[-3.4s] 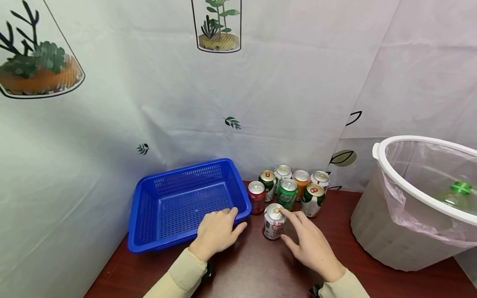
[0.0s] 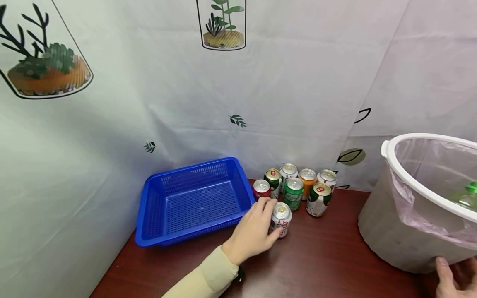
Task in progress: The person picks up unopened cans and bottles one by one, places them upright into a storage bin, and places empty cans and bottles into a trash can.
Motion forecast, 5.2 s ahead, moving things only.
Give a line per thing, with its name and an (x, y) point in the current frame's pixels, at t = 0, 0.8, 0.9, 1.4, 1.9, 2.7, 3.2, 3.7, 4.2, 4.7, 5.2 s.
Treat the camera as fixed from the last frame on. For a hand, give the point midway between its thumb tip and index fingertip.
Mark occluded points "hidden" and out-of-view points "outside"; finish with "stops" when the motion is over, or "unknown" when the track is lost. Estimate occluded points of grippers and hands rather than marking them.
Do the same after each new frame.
white Coca-Cola can: (281, 219) (283, 219) (282, 219) (280, 225) (257, 206) (226, 177) stops
left hand: (277, 215) (281, 218) (281, 219) (280, 223) (255, 202) (223, 171) (220, 169) (220, 169) (221, 169) (228, 165) (250, 176)

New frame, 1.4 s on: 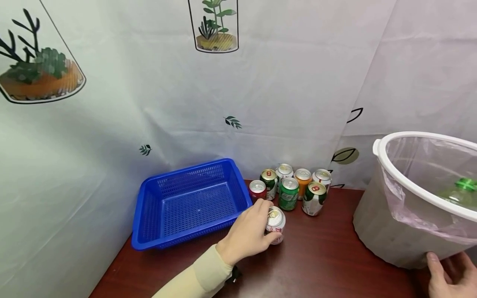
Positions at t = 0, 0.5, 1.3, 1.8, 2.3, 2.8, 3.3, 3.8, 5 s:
white Coca-Cola can: (275, 224) (252, 206) (221, 178) stops
left hand: (276, 223) (251, 202) (218, 172) (216, 171) (216, 170) (217, 170) (224, 167) (245, 177) (259, 190)

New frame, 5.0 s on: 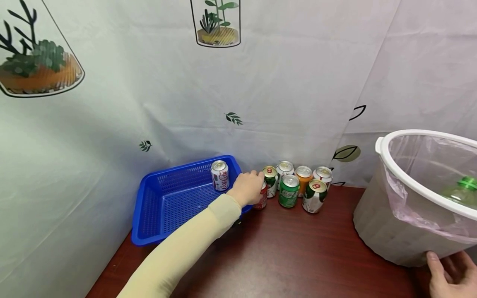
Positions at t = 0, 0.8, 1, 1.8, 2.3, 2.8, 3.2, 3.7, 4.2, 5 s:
red soda can: (261, 195) (264, 199) (265, 200) (269, 204) (267, 203) (262, 191) (246, 178) (217, 178) (203, 185) (200, 184)
left hand: (260, 187) (263, 194) (265, 197) (268, 201) (266, 200) (260, 188) (242, 177) (213, 177) (198, 181) (195, 177)

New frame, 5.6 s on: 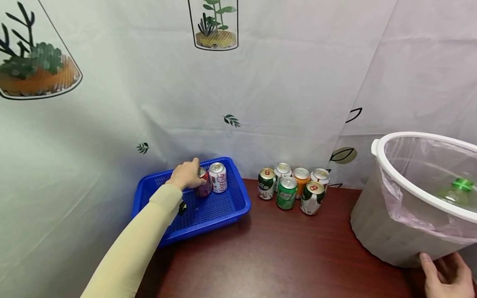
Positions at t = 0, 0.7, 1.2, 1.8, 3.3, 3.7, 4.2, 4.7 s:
green and white beer can: (266, 184) (266, 184) (266, 184) (266, 184) (271, 190) (270, 193) (265, 185) (242, 176)
left hand: (197, 176) (202, 169) (236, 173) (266, 178) (270, 182) (269, 188) (262, 182) (236, 174)

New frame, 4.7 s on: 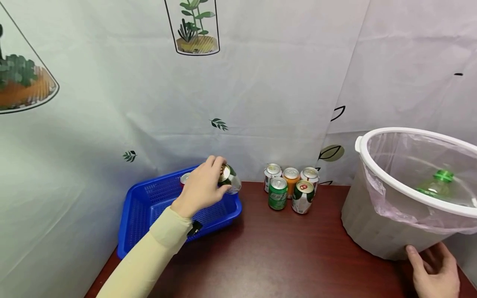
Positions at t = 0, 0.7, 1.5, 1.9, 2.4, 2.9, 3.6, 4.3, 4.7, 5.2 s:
green and white beer can: (230, 179) (194, 193) (175, 197) (174, 197) stops
left hand: (224, 178) (187, 190) (169, 193) (168, 193) (169, 190) (169, 188) (182, 180) (221, 181) (245, 184) (269, 190)

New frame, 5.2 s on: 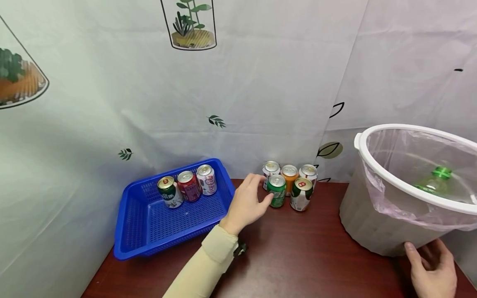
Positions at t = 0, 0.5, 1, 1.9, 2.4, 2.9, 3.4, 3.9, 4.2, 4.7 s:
green Sprite can: (277, 191) (277, 191) (277, 189) (277, 191) (276, 193) (276, 196) (275, 197) (262, 188) (246, 180) (224, 173)
left hand: (267, 189) (275, 187) (275, 184) (276, 185) (275, 188) (275, 191) (274, 191) (258, 182) (241, 175) (219, 167)

